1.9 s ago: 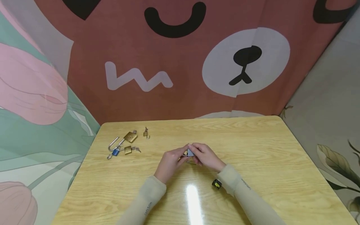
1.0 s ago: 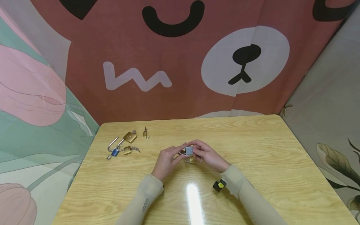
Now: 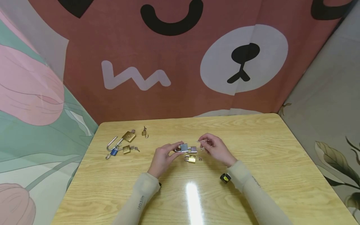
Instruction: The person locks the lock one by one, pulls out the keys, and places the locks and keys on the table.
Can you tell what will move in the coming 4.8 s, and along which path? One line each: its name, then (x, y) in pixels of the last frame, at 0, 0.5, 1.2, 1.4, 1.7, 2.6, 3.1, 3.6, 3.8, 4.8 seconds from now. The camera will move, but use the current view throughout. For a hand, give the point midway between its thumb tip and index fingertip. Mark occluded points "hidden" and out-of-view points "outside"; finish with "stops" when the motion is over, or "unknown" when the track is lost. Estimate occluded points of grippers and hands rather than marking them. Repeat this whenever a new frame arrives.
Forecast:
silver padlock: (183, 148) (184, 148) (184, 149) (184, 149) (184, 149) (186, 148) (189, 146) (192, 139) (192, 138) (191, 140)
left hand: (185, 148) (185, 149) (185, 149) (186, 150) (186, 150) (188, 149) (190, 146) (189, 142) (188, 141) (186, 143)
right hand: (201, 142) (206, 141) (202, 140) (203, 140) (204, 141) (198, 141) (191, 147) (195, 140) (195, 139) (193, 142)

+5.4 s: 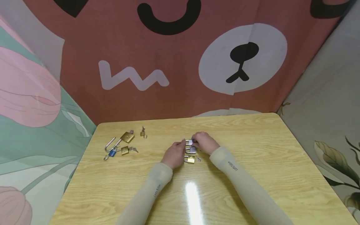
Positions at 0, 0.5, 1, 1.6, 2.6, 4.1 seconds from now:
medium brass padlock: (124, 151) (124, 151) (124, 151) (127, 149) (152, 142) (185, 141)
medium brass padlock's keys: (133, 149) (133, 149) (133, 149) (133, 149) (157, 141) hidden
left hand: (187, 144) (185, 146) (156, 144) (130, 149) (155, 137) (177, 140)
right hand: (193, 145) (193, 144) (179, 141) (153, 149) (163, 141) (186, 143)

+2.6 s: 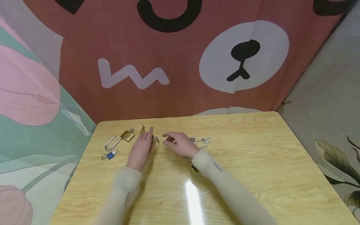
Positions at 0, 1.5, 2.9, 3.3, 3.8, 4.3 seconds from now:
medium brass padlock: (152, 141) (185, 140) (186, 141) (185, 142) (183, 143) (181, 143)
medium brass padlock's keys: (157, 140) hidden (194, 140) (194, 139) (191, 140) (189, 143)
left hand: (155, 136) (177, 139) (179, 144) (182, 145) (189, 143) (186, 143)
right hand: (163, 140) (186, 142) stops

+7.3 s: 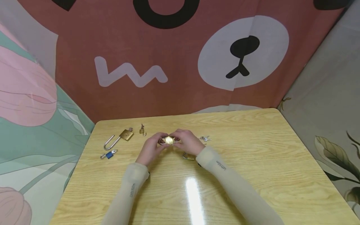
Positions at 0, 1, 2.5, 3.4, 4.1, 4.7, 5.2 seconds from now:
large long-shackle brass padlock: (126, 135) (126, 135) (127, 135) (149, 130) (177, 136) (186, 137) (186, 137)
large brass padlock's silver key: (130, 129) (130, 129) (131, 130) (155, 125) (184, 134) (195, 135) (195, 135)
left hand: (170, 141) (171, 146) (128, 135) (150, 130) (177, 137) (167, 136) (165, 138)
right hand: (172, 142) (173, 145) (156, 147) (168, 132) (174, 133) (186, 134) (186, 133)

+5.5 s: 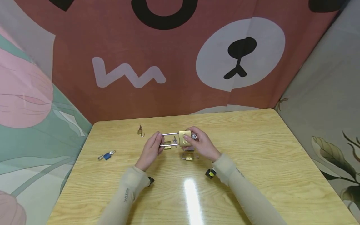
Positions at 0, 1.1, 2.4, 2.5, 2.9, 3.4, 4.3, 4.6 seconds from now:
large long-shackle brass padlock: (184, 138) (185, 141) (186, 140) (186, 141) (185, 141) (183, 141) (171, 141) (170, 142)
large brass padlock's silver key: (194, 137) (194, 140) (195, 139) (195, 139) (194, 140) (191, 141) (187, 141) (179, 148)
left hand: (164, 139) (167, 140) (182, 142) (183, 143) (185, 142) (182, 142) (171, 142) (170, 143)
right hand: (185, 135) (184, 138) (185, 138) (185, 138) (184, 138) (188, 136) (191, 142) (183, 149)

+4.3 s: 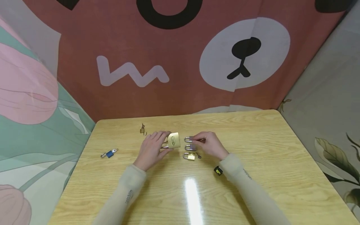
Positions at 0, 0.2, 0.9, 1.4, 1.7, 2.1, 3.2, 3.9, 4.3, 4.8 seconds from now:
large long-shackle brass padlock: (173, 140) (173, 141) (171, 144) (168, 148) (167, 152) (167, 156) (168, 158) (163, 160) stops
large brass padlock's silver key: (189, 141) (182, 147) (177, 152) hidden hidden hidden hidden hidden hidden hidden
left hand: (173, 141) (172, 142) (171, 145) (169, 149) (168, 153) (168, 157) (168, 158) (143, 143) (112, 151) (111, 152)
right hand: (193, 142) (185, 148) (179, 150) (172, 148) (170, 153) (170, 158) (172, 159) (166, 151) (149, 156) (146, 158)

